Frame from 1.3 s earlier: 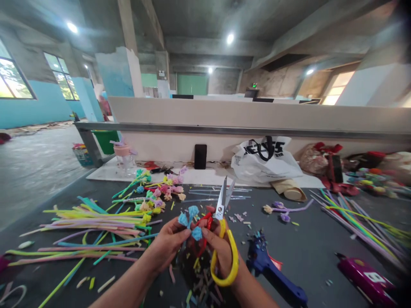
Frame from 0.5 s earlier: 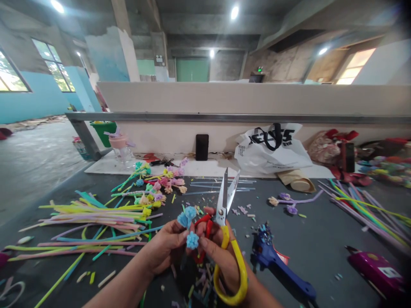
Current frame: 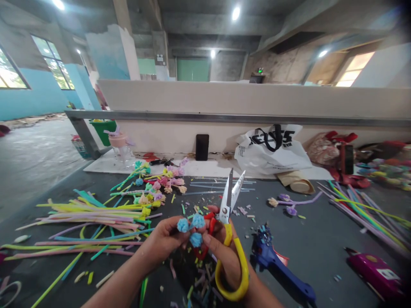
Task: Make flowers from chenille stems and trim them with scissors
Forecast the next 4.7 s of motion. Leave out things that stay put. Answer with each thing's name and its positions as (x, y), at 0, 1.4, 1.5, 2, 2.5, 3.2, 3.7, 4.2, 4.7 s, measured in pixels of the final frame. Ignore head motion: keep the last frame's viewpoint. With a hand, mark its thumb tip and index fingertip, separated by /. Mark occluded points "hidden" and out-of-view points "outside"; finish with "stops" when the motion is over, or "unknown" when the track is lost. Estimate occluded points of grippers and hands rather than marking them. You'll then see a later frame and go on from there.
scissors with red and yellow handles: (223, 226) (236, 225) (236, 225) (236, 223) (235, 223) (229, 221) (226, 222) (229, 223) (234, 222)
blue chenille flower sprig: (193, 229) (204, 236) (204, 237) (205, 235) (205, 235) (202, 235) (193, 239) stops
left hand: (194, 234)/(191, 237) (194, 249)/(201, 234) (195, 250)/(201, 235) (192, 251)/(198, 240) (193, 248)/(198, 243) (200, 238)/(197, 237) (186, 224)/(189, 228) (187, 225)/(191, 227) (191, 227)/(190, 224)
right hand: (208, 236)/(216, 206) (216, 233)/(228, 205) (216, 234)/(229, 204) (216, 232)/(228, 204) (217, 233)/(227, 204) (213, 226)/(218, 206) (210, 225)/(220, 204) (212, 225)/(221, 204) (219, 220)/(228, 202)

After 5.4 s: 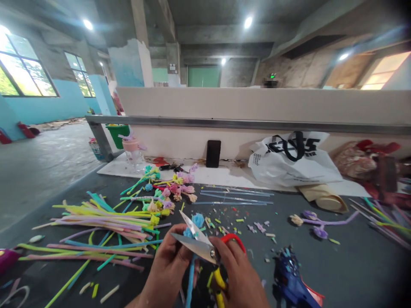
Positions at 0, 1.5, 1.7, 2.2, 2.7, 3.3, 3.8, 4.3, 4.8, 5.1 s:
scissors with red and yellow handles: (213, 255) (221, 254) (232, 251) (238, 253) (259, 250) (240, 253) (219, 255) (215, 251) stops
blue chenille flower sprig: (194, 240) (194, 241) (196, 242) (217, 244) (220, 229) (202, 245) (181, 223) (177, 220) (177, 223) (177, 224)
left hand: (194, 241)/(188, 232) (199, 242)/(192, 231) (198, 247)/(196, 236) (205, 263)/(218, 251) (206, 252)/(201, 242) (210, 253)/(213, 243) (186, 231)/(185, 227) (183, 229)/(178, 224) (185, 233)/(182, 227) (186, 233)/(183, 227)
right hand: (226, 285)/(209, 240) (222, 270)/(215, 238) (219, 255)/(219, 232) (218, 263)/(223, 233) (241, 244)/(244, 222) (224, 262)/(228, 233) (216, 265)/(210, 239) (220, 266)/(211, 236) (221, 269)/(209, 239) (223, 273)/(210, 243)

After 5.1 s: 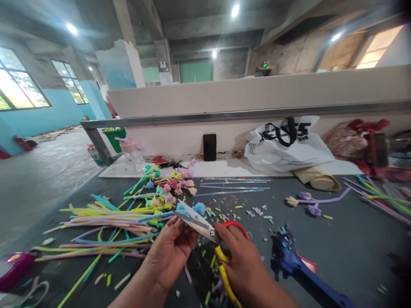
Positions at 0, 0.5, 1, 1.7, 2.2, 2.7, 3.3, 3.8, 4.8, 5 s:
scissors with red and yellow handles: (215, 235) (216, 234) (214, 235) (217, 239) (238, 227) (238, 232) (241, 228) (236, 231) (217, 231) (217, 232)
blue chenille flower sprig: (177, 212) (173, 209) (173, 210) (173, 210) (198, 230) (198, 235) (202, 230) (197, 223) (168, 211) (168, 212)
left hand: (187, 220)/(183, 215) (185, 216)/(180, 215) (186, 219)/(181, 217) (186, 217)/(182, 217) (209, 240)/(211, 234) (209, 240)/(207, 232) (212, 241)/(205, 219) (206, 237)/(206, 229) (185, 218)/(183, 209) (185, 220)/(183, 211)
right hand: (224, 253)/(210, 228) (223, 249)/(211, 223) (226, 256)/(209, 226) (219, 248)/(209, 226) (227, 230)/(225, 213) (222, 242)/(223, 217) (227, 240)/(228, 214) (220, 243)/(223, 216) (229, 248)/(213, 220) (228, 248)/(212, 221)

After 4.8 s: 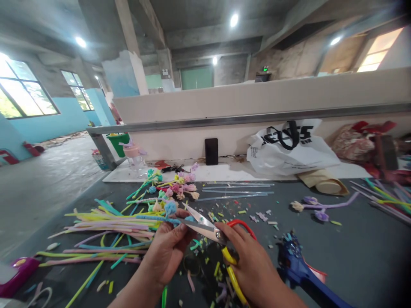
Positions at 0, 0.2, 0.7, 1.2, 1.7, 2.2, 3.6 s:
scissors with red and yellow handles: (220, 237) (220, 238) (219, 239) (219, 242) (238, 234) (239, 238) (240, 225)
blue chenille flower sprig: (170, 216) (170, 217) (172, 218) (170, 218) (177, 223) (198, 243) (215, 242)
left hand: (187, 224)/(185, 214) (188, 225)/(185, 216) (192, 229)/(190, 222) (192, 230)/(190, 222) (192, 233)/(191, 225) (214, 259)/(218, 252) (207, 236)/(207, 239)
right hand: (233, 255)/(216, 226) (232, 255)/(215, 227) (229, 256)/(215, 231) (229, 258)/(214, 233) (225, 239)/(225, 220) (224, 258)/(222, 225) (230, 235)/(228, 215)

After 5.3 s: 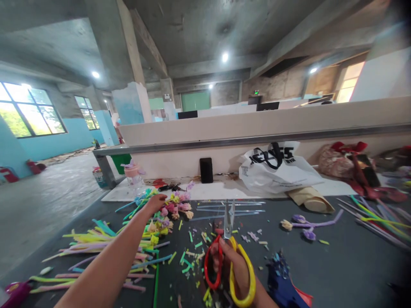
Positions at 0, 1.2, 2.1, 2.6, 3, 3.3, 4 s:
scissors with red and yellow handles: (228, 243) (223, 241) (224, 244) (229, 244) (218, 249) (221, 249) (210, 253)
yellow chenille flower sprig: hidden (186, 240) (191, 249) (200, 249) (191, 252) (185, 239) (178, 216)
left hand: (165, 193)/(165, 192) (196, 245)/(195, 247) (203, 257)/(201, 256) (201, 273)/(207, 246) (202, 263)/(203, 253) (196, 251)/(198, 247) (177, 234)/(178, 228)
right hand: (224, 238)/(217, 235) (211, 237)/(218, 222) (214, 247)/(219, 230) (218, 242)/(217, 235) (209, 247)/(206, 260) (212, 247)/(209, 240) (220, 271)/(205, 243)

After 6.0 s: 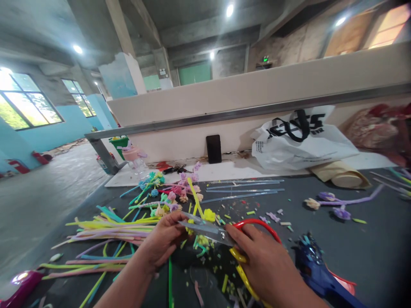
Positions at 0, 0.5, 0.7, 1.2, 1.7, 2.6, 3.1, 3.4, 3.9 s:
scissors with red and yellow handles: (227, 237) (228, 241) (225, 238) (225, 239) (225, 239) (225, 239) (225, 243) (247, 235) (249, 229)
yellow chenille flower sprig: (200, 216) (196, 213) (196, 211) (197, 213) (197, 210) (194, 210) (194, 210) (197, 215) (204, 226)
left hand: (192, 228)/(190, 225) (190, 225)/(189, 224) (191, 227)/(189, 224) (197, 234)/(194, 230) (196, 230)/(196, 227) (199, 237)/(196, 230) (199, 236)/(197, 231) (199, 233)/(201, 229) (206, 243)/(209, 240)
right hand: (246, 251)/(227, 232) (230, 254)/(226, 234) (231, 252)/(225, 232) (229, 255)/(225, 234) (231, 254)/(224, 236) (229, 256)/(224, 234) (227, 260)/(219, 234) (235, 242)/(233, 219) (239, 237)/(235, 217)

